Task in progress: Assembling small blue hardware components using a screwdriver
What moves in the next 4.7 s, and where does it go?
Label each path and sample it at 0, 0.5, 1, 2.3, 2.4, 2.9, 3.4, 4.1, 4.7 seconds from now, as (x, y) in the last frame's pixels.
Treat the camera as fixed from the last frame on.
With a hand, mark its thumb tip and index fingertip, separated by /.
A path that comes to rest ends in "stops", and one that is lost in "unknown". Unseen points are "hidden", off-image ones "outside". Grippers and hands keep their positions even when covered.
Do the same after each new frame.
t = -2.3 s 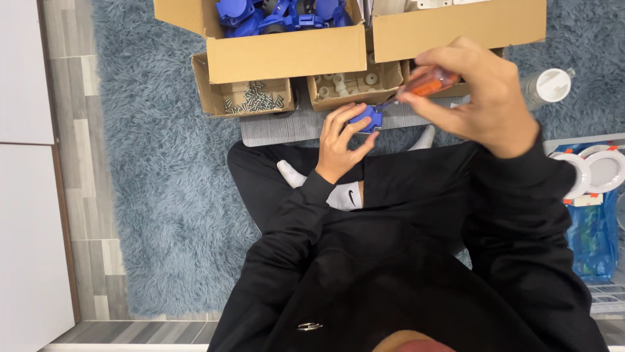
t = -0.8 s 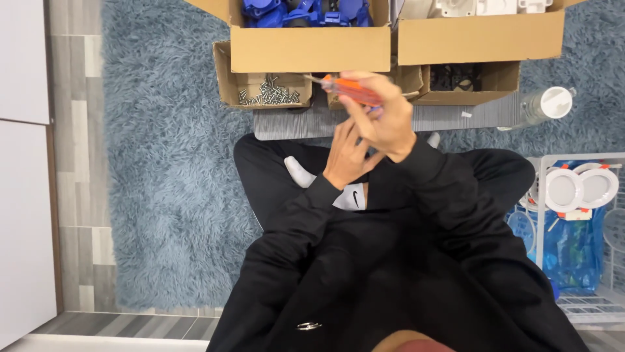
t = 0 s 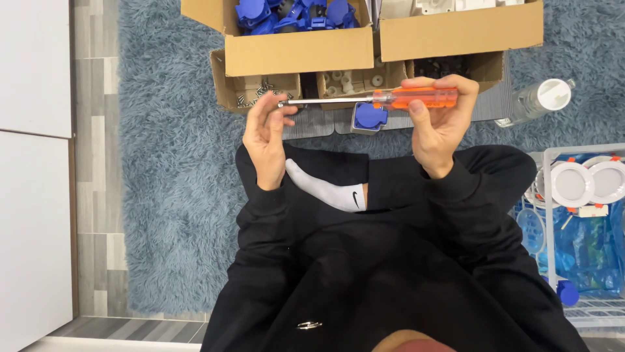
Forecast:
orange-handled screwdriver: (393, 99) (402, 109) (409, 117) (458, 100) (448, 100) (414, 98) (420, 91) (421, 92) (418, 96)
small metal screw: (282, 104) (294, 113) (300, 122) (378, 126) (379, 126) hidden hidden hidden hidden
left hand: (278, 113)/(271, 93) (291, 119)/(292, 108) (290, 126)/(290, 120) (380, 134)/(370, 114) (380, 132)/(370, 115) (376, 127)/(369, 113) stops
right hand: (414, 98)/(438, 85) (426, 106)/(450, 92) (435, 116)/(458, 103) (465, 94)/(526, 76) (454, 97)/(504, 72) (417, 102)/(441, 62) (394, 96)/(427, 50) (391, 84)/(425, 55) (422, 111)/(423, 57)

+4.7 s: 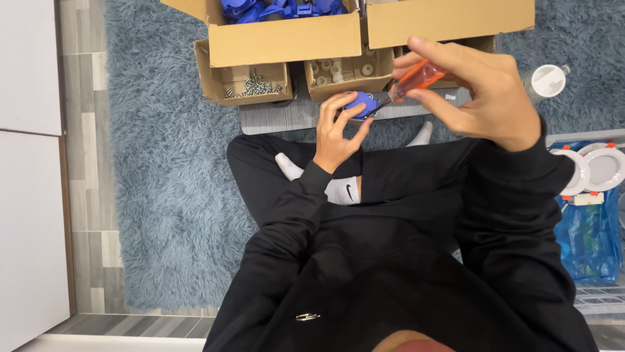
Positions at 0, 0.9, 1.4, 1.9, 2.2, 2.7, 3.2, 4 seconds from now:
right hand: (414, 99)/(411, 42) (421, 109)/(412, 44) (370, 83)/(408, 45) (413, 110)/(399, 62) (383, 94)/(398, 49) (402, 98)/(395, 40) (385, 95)/(400, 46) (405, 108)/(401, 54)

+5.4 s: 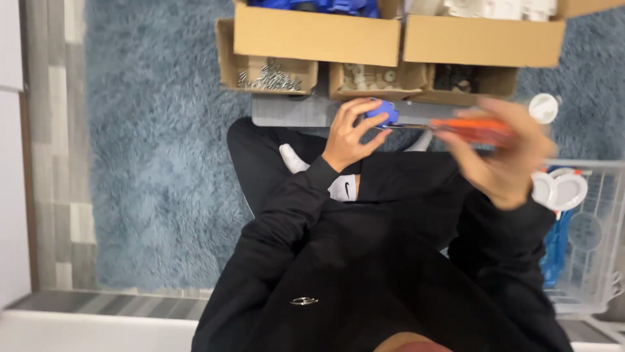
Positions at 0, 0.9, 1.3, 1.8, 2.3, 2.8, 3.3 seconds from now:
orange-handled screwdriver: (457, 128) (303, 91) (322, 92) (412, 123) (418, 152) (422, 156) (423, 160)
blue-capped socket with white base: (381, 114) (381, 109) (401, 117) (392, 125) stops
small metal screw: hidden hidden hidden (305, 104) (320, 145) (324, 155) (326, 154)
left hand: (388, 128)/(386, 114) (322, 117)/(326, 97) (371, 125)/(366, 105) (317, 140)/(308, 123) (319, 148)/(320, 135) (319, 155)/(320, 149) (316, 155)/(316, 151)
right hand: (448, 128)/(499, 101) (309, 105)/(323, 96) (326, 101)/(343, 89) (435, 129)/(456, 121) (446, 155)/(464, 146) (450, 160)/(466, 149) (447, 164)/(466, 154)

